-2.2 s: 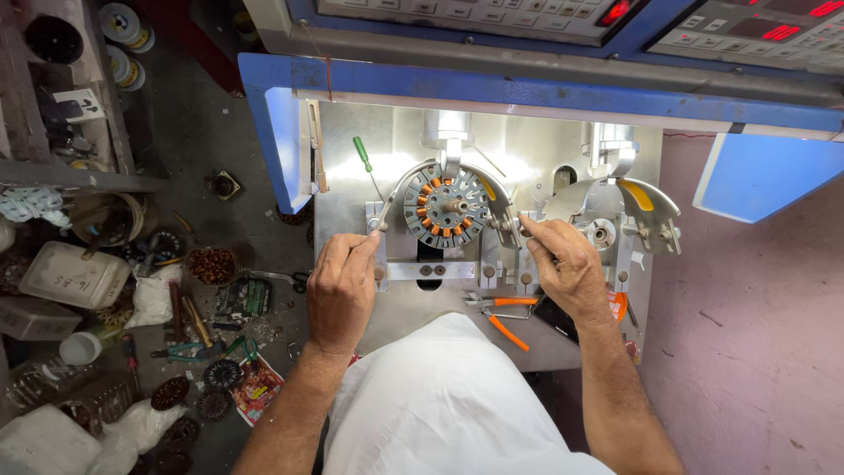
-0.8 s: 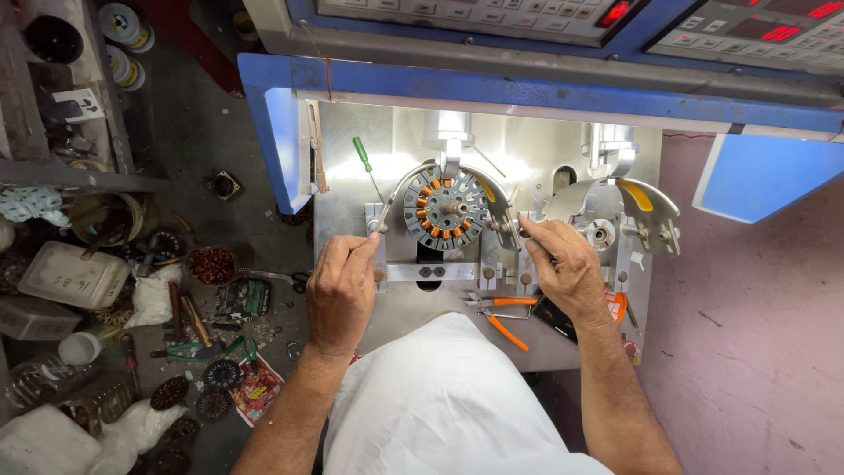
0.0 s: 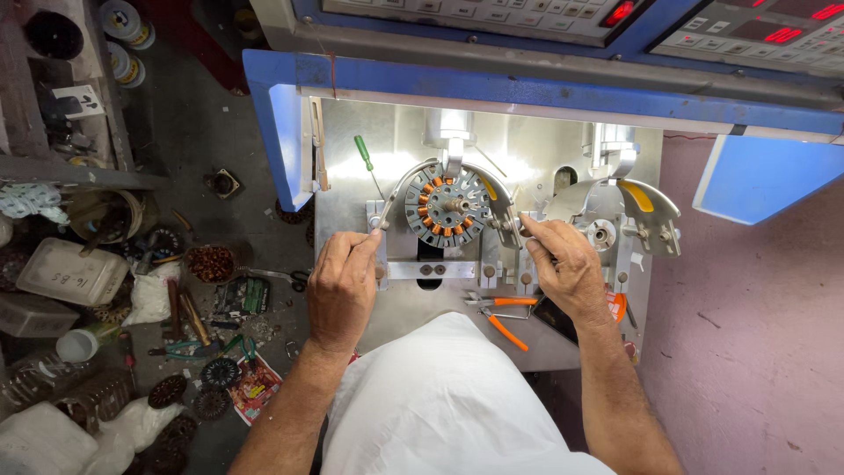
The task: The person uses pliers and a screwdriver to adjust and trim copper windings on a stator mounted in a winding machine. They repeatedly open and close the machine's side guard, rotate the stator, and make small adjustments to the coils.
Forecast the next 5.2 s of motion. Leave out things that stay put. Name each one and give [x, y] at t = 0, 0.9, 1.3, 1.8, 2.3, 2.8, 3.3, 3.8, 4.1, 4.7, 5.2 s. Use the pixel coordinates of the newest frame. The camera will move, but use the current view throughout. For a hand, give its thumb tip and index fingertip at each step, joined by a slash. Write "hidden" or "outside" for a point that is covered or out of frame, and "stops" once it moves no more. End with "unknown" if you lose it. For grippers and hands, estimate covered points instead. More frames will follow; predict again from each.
left hand: [373, 247]/[376, 233] [375, 246]/[376, 233] [374, 250]/[375, 236] [372, 250]/[375, 236] [370, 249]/[371, 240] [368, 256]/[368, 252] [359, 252]/[363, 248] [347, 247]/[352, 242] [355, 251]/[356, 249] stops
right hand: [529, 241]/[523, 217] [529, 241]/[524, 217] [528, 242]/[523, 220] [527, 241]/[521, 219] [523, 240]/[521, 219] [527, 249]/[522, 228] [520, 252]/[525, 227] [520, 258]/[526, 236] [519, 259]/[523, 235] [573, 318]/[568, 305] [551, 338]/[582, 325]

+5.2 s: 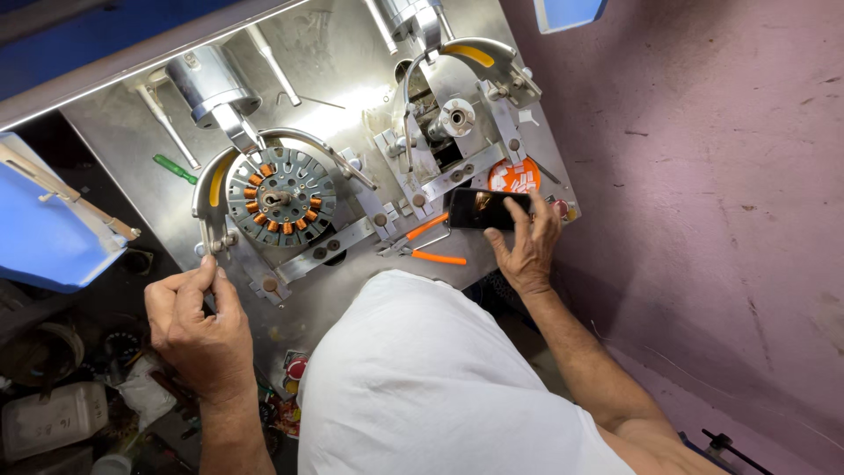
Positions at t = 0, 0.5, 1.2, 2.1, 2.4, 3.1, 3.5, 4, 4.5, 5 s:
left hand: [216, 272]/[213, 268] [220, 275]/[211, 268] [222, 274]/[212, 268] [221, 274]/[212, 266] [224, 273]/[210, 260] [284, 303]/[256, 284] [295, 305]/[279, 288] [300, 314]/[284, 297] [252, 301]/[225, 287] [201, 260]/[185, 249]
right hand: [485, 230]/[508, 199] [396, 218]/[400, 186] [379, 201]/[373, 174] [426, 226]/[424, 201] [407, 225]/[403, 201] [454, 226]/[442, 213] [509, 238]/[510, 213] [495, 241]/[509, 213] [447, 197]/[456, 167] [380, 110]/[375, 82]

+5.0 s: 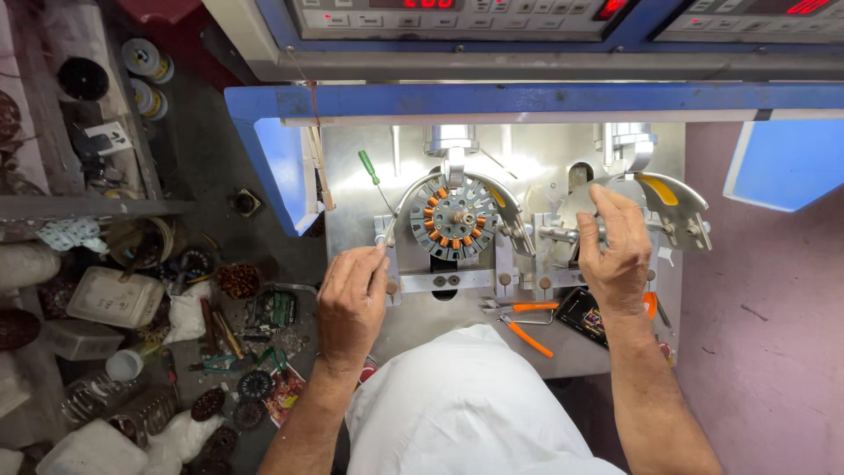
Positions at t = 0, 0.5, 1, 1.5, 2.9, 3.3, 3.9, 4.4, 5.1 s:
right hand: [583, 212]/[593, 189] [547, 220]/[548, 204] [529, 234]/[527, 221] stops

